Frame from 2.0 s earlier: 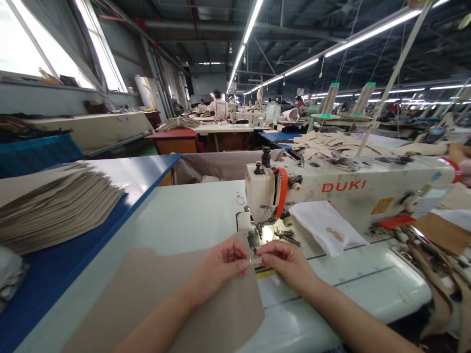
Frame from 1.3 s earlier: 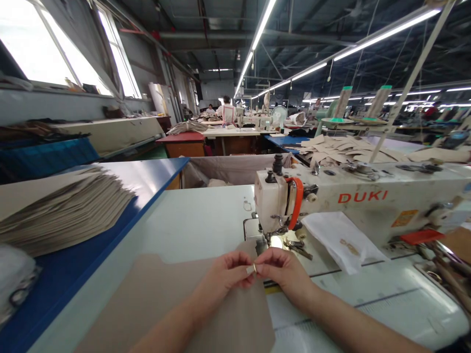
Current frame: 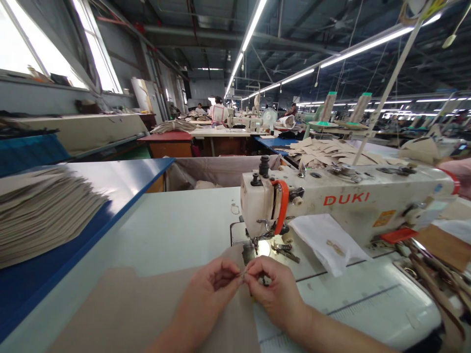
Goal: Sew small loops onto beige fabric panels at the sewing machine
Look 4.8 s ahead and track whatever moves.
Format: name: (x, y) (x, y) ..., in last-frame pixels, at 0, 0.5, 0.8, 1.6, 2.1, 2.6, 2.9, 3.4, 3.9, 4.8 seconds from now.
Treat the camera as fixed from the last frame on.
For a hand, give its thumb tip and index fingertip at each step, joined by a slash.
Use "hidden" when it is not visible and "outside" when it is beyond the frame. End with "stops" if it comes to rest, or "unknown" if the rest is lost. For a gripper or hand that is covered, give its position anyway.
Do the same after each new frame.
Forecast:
beige fabric panel: (166, 314) (166, 314) (166, 314) (166, 314) (158, 347) (156, 352) outside outside outside (160, 335)
left hand: (243, 279)/(238, 277) (239, 281)/(235, 281) (240, 281)/(237, 283) (231, 277)/(235, 256) (237, 292)/(241, 267) (240, 276)/(246, 284) (241, 275)/(246, 282) (242, 275)/(246, 285) (240, 275)/(246, 283) (242, 274)/(248, 280)
right hand: (248, 277)/(249, 286) (247, 280)/(243, 285) (247, 281)/(245, 288) (251, 279)/(250, 284) (248, 277)/(249, 281) (246, 275)/(249, 280) (247, 276)/(249, 281) (248, 275)/(249, 281) (269, 318)/(262, 317) (249, 303)/(246, 294)

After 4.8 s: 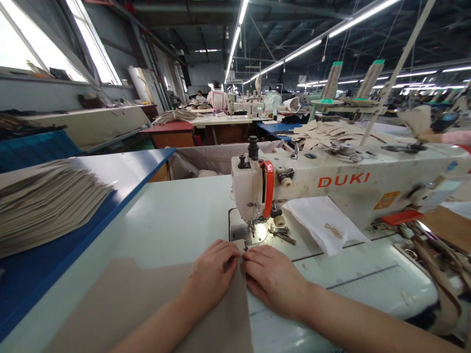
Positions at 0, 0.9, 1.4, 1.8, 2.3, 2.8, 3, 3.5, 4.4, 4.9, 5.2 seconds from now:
beige fabric panel: (162, 306) (159, 305) (160, 305) (159, 307) (155, 314) (169, 303) (181, 288) (184, 284) (183, 284) (187, 274) (188, 270)
left hand: (237, 255)/(243, 261) (239, 254)/(243, 261) (240, 254)/(244, 260) (240, 254)/(244, 261) (237, 257)/(244, 262) (245, 252)/(251, 254) (252, 244)/(257, 246) (253, 241)/(256, 245) (253, 239)/(256, 242) (253, 232)/(256, 236) (251, 229)/(254, 234)
right hand: (244, 280)/(241, 273) (243, 284)/(244, 284) (242, 284)/(243, 284) (243, 278)/(241, 275) (243, 280)/(243, 277) (250, 272)/(250, 268) (257, 262)/(258, 260) (258, 254)/(260, 256) (257, 258)/(257, 256) (258, 252)/(257, 250) (258, 247)/(257, 248)

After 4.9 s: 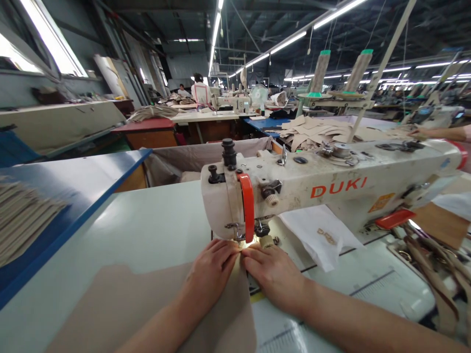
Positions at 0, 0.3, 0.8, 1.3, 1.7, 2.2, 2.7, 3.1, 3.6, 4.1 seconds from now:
beige fabric panel: (160, 311) (162, 303) (161, 301) (155, 321) (154, 322) (153, 321) (158, 313) (156, 314) (142, 332) outside
left hand: (238, 251)/(242, 254) (236, 248)/(241, 251) (236, 246)/(240, 251) (236, 253)/(242, 251) (231, 265)/(243, 256) (233, 265)/(243, 256) (234, 260)/(241, 251) (236, 259)/(241, 251) (232, 261)/(238, 253) (206, 349)/(210, 296)
right hand: (245, 272)/(245, 269) (245, 266)/(244, 266) (245, 267)/(244, 266) (245, 272)/(244, 270) (243, 277)/(244, 277) (243, 278)/(245, 277) (241, 274)/(242, 271) (242, 274)/(243, 271) (240, 281)/(238, 276) (239, 321)/(230, 311)

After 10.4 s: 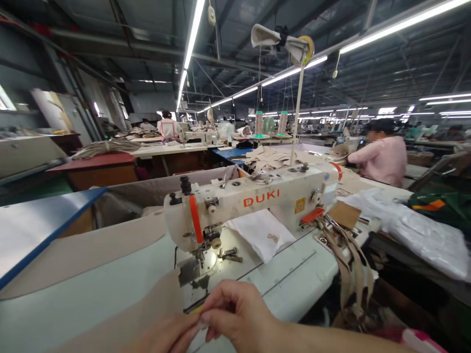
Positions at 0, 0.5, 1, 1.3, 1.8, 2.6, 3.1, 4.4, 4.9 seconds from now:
small beige fabric loop: (201, 322) (181, 284) (185, 284) (186, 284) (190, 296) (183, 295) (185, 297) (178, 305) (182, 307)
small metal ring: hidden hidden hidden hidden (218, 271) (188, 291) (189, 292) (183, 300) (180, 306)
right hand: (194, 323)/(202, 320) (270, 235)/(269, 237) (272, 236)/(268, 239) (257, 241)/(257, 238) (221, 277)/(225, 268) (182, 297)/(190, 291) (191, 294)/(191, 296) (179, 301)/(190, 295) (184, 314)/(188, 311)

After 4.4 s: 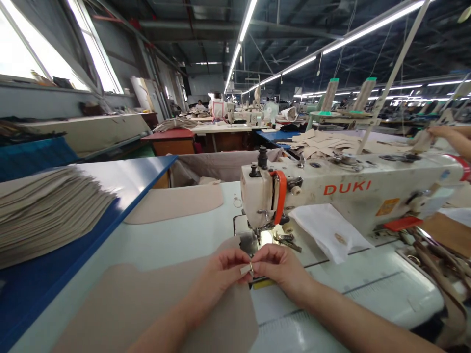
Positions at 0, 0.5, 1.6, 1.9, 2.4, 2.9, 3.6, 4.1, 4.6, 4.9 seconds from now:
beige fabric panel: (162, 309) (162, 309) (162, 309) (162, 309) (171, 320) (174, 334) (174, 338) (175, 332) (176, 316) (178, 312)
small beige fabric loop: (246, 270) (247, 271) (249, 268) (250, 267) (246, 266) (250, 262) (250, 261) hidden hidden hidden
small metal ring: (251, 267) (245, 270) (245, 269) (246, 267) (241, 268) hidden hidden hidden hidden hidden
left hand: (254, 266)/(250, 266) (243, 275)/(242, 275) (246, 270)/(239, 272) (246, 269)/(244, 269) (238, 284)/(241, 257) (247, 266)/(251, 272) (247, 266)/(250, 274) (247, 266)/(250, 273) (248, 265)/(251, 273) (250, 263)/(253, 270)
right hand: (249, 267)/(255, 264) (251, 280)/(255, 278) (254, 270)/(252, 271) (256, 270)/(252, 275) (255, 269)/(253, 272) (253, 267)/(254, 270) (256, 263)/(256, 271) (267, 305)/(263, 297) (255, 294)/(256, 294) (255, 296)/(256, 295)

